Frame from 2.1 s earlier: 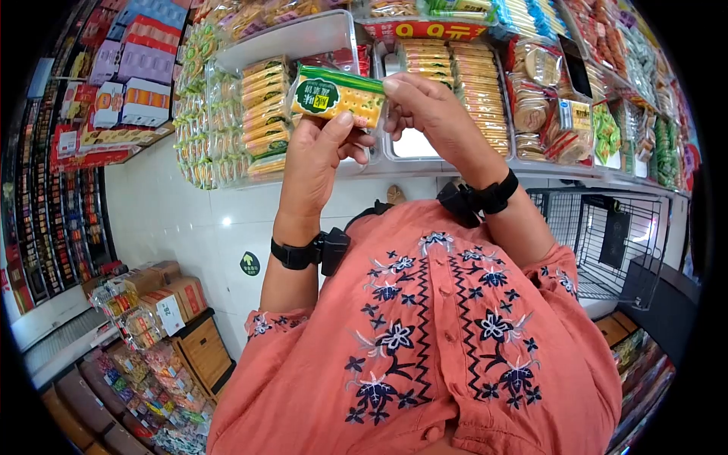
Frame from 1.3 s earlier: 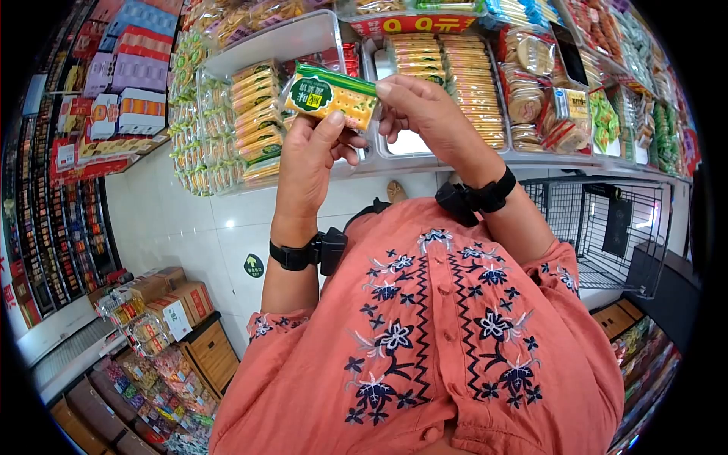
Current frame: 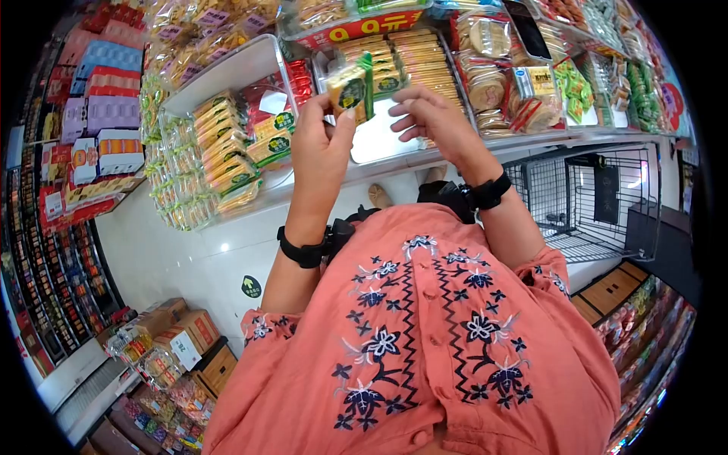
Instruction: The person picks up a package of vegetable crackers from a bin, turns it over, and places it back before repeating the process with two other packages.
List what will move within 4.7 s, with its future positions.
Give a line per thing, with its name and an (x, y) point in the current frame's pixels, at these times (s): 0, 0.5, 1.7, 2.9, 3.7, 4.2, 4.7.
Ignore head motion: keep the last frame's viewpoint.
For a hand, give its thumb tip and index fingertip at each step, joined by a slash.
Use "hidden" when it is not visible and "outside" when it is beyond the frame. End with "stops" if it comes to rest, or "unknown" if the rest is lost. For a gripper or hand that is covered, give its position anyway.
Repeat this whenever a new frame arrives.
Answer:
green and yellow cracker packet: (350, 90) (377, 103) hidden (377, 93) stops
green and yellow cracker packet: (271, 149) (271, 149) (271, 149) (263, 132) (308, 114) (333, 113) (337, 115)
left hand: (351, 113)/(340, 103) (376, 103)/(365, 93) (429, 74)/(415, 55) (256, 135)/(254, 127) (283, 121)/(297, 112) (305, 112)/(314, 97) (305, 108)/(313, 99)
right hand: (408, 101)/(396, 98) (423, 98)/(414, 96) (392, 100)/(385, 103) (376, 109)/(368, 110) (332, 112)/(325, 116) (357, 124)/(352, 123) (355, 128)/(351, 127)

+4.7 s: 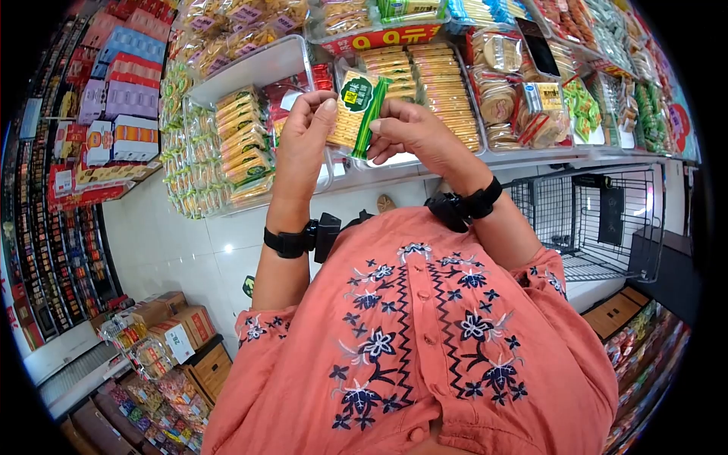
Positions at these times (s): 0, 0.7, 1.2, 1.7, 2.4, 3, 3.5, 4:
green and yellow cracker packet: (357, 111) (370, 106) (371, 108) (372, 107) (379, 111) (397, 114) (401, 106) (394, 117)
left hand: (329, 102)/(336, 95) (340, 108)/(348, 92) (340, 109)/(350, 96) (346, 112)/(351, 98) (360, 116)/(358, 100) (383, 122)/(386, 113) (392, 107)/(393, 94) (389, 70)/(373, 55)
right hand: (374, 124)/(369, 125) (391, 106)/(380, 109) (401, 97)/(388, 102) (403, 91)/(393, 97) (404, 101)/(397, 107) (419, 130)/(413, 136) (437, 122)/(429, 126) (432, 105)/(423, 109)

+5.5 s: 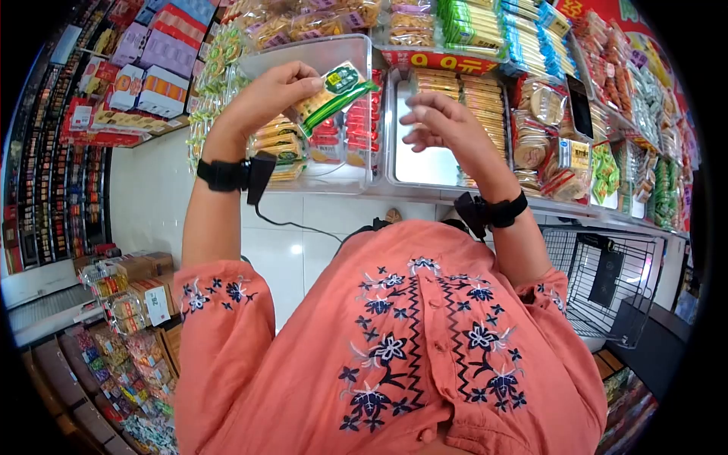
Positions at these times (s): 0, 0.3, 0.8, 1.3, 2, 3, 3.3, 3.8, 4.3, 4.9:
green and yellow cracker packet: (332, 97) (378, 103) (415, 110) (421, 121) (447, 130) (439, 140) (440, 140) (453, 145) hidden hidden
left hand: (321, 83)/(319, 86) (361, 83)/(368, 86) (386, 95)/(386, 96) (390, 101)/(391, 103) (407, 142)/(418, 124) (421, 145)/(405, 131) (425, 143)/(406, 126) (445, 167)/(435, 153) (268, 154)/(263, 149) (273, 176)/(271, 165)
right hand: (419, 108)/(409, 103) (425, 81)/(407, 70) (456, 104)/(440, 96) (461, 123)/(451, 115) (477, 145)/(470, 124) (458, 144)/(458, 135) (456, 145)/(455, 136) (469, 140)/(461, 136) (433, 132)/(422, 132) (391, 145)/(383, 146)

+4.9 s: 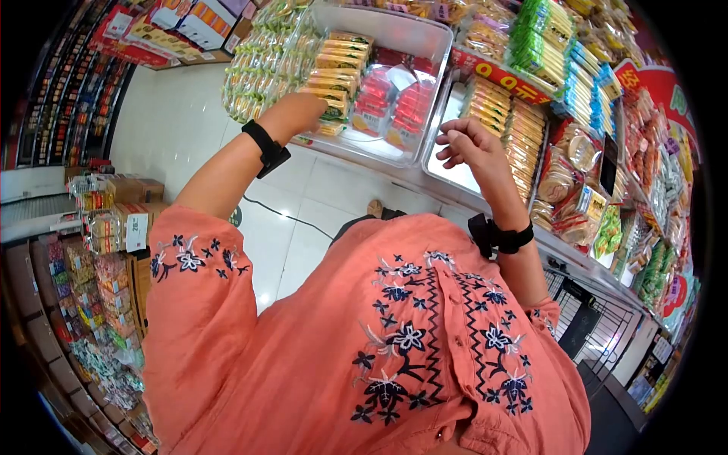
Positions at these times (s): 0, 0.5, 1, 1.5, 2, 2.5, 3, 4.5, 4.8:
green and yellow cracker packet: (325, 127) (324, 121) (361, 101) (422, 119) (458, 125) (499, 115) (500, 128) (508, 152) (507, 147)
left hand: (313, 126)/(314, 115) (313, 119)/(313, 113) (350, 86)/(355, 89) (418, 98)/(416, 103) (453, 103)/(444, 108) (471, 95)/(463, 89) (481, 100)/(471, 90) (495, 120)/(487, 111) (489, 143)/(480, 117)
right hand: (454, 132)/(444, 131) (447, 133)/(437, 130) (443, 108)/(429, 100) (465, 116)/(448, 117) (501, 124)/(484, 123) (527, 129)/(513, 124) (521, 159)/(499, 145) (525, 177)/(502, 166) (524, 166)/(513, 153)

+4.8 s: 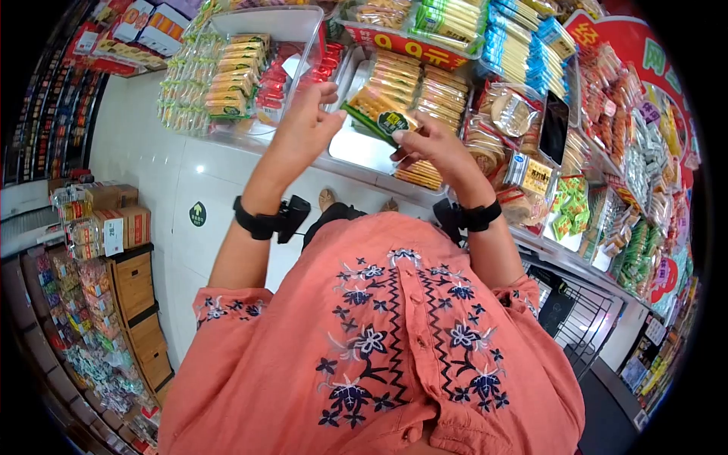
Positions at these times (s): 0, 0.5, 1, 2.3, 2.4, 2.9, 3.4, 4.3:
green and yellow cracker packet: (380, 116) (376, 132) (382, 132) (368, 132) stops
green and yellow cracker packet: (224, 108) (224, 108) (224, 108) (224, 108) (224, 108) (224, 108) (225, 109) (299, 96)
left hand: (340, 115)/(334, 90) (361, 141)/(367, 120) (367, 136)/(370, 126) (215, 110)/(216, 100) (213, 110)/(217, 101) (213, 103)/(219, 102) (211, 111)/(214, 107) (275, 81)/(294, 81)
right hand: (398, 133)/(396, 122) (385, 146)/(396, 144) (414, 127)/(413, 121) (354, 107)/(349, 108) (347, 106)/(342, 107) (322, 110)/(318, 110) (311, 114)/(309, 115) (335, 89)/(330, 93)

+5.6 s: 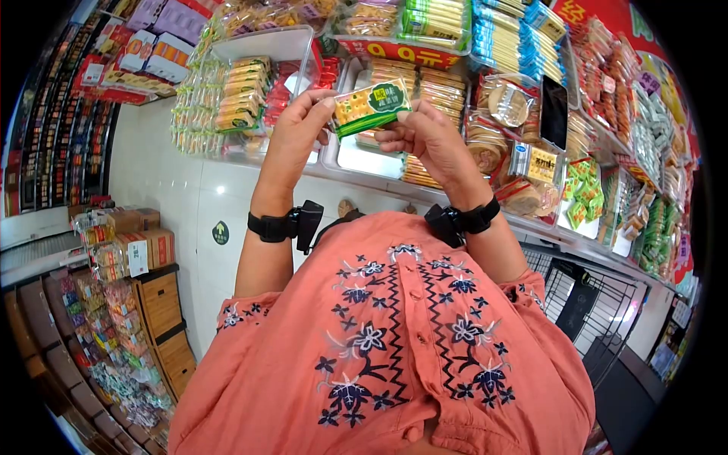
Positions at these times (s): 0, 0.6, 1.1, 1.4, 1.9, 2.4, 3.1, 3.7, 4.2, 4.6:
green and yellow cracker packet: (371, 107) (375, 112) (380, 140) (377, 140) (383, 148) (381, 150) (371, 152) (371, 152) hidden hidden
left hand: (329, 101)/(338, 97) (334, 105)/(342, 103) (367, 146)/(365, 133) (361, 145)/(358, 132) (369, 148)/(370, 135) (370, 146)/(365, 133) (224, 126)/(222, 118) (225, 118)/(227, 116) (230, 121)/(230, 121) (216, 113)/(218, 110)
right hand: (403, 112)/(395, 111) (406, 117)/(399, 116) (405, 146)/(401, 139) (419, 142)/(415, 136) (420, 145)/(415, 139) (410, 144)/(405, 141) (370, 122)/(363, 122) (320, 118)/(317, 117) (303, 117)/(301, 116) (290, 110)/(290, 110)

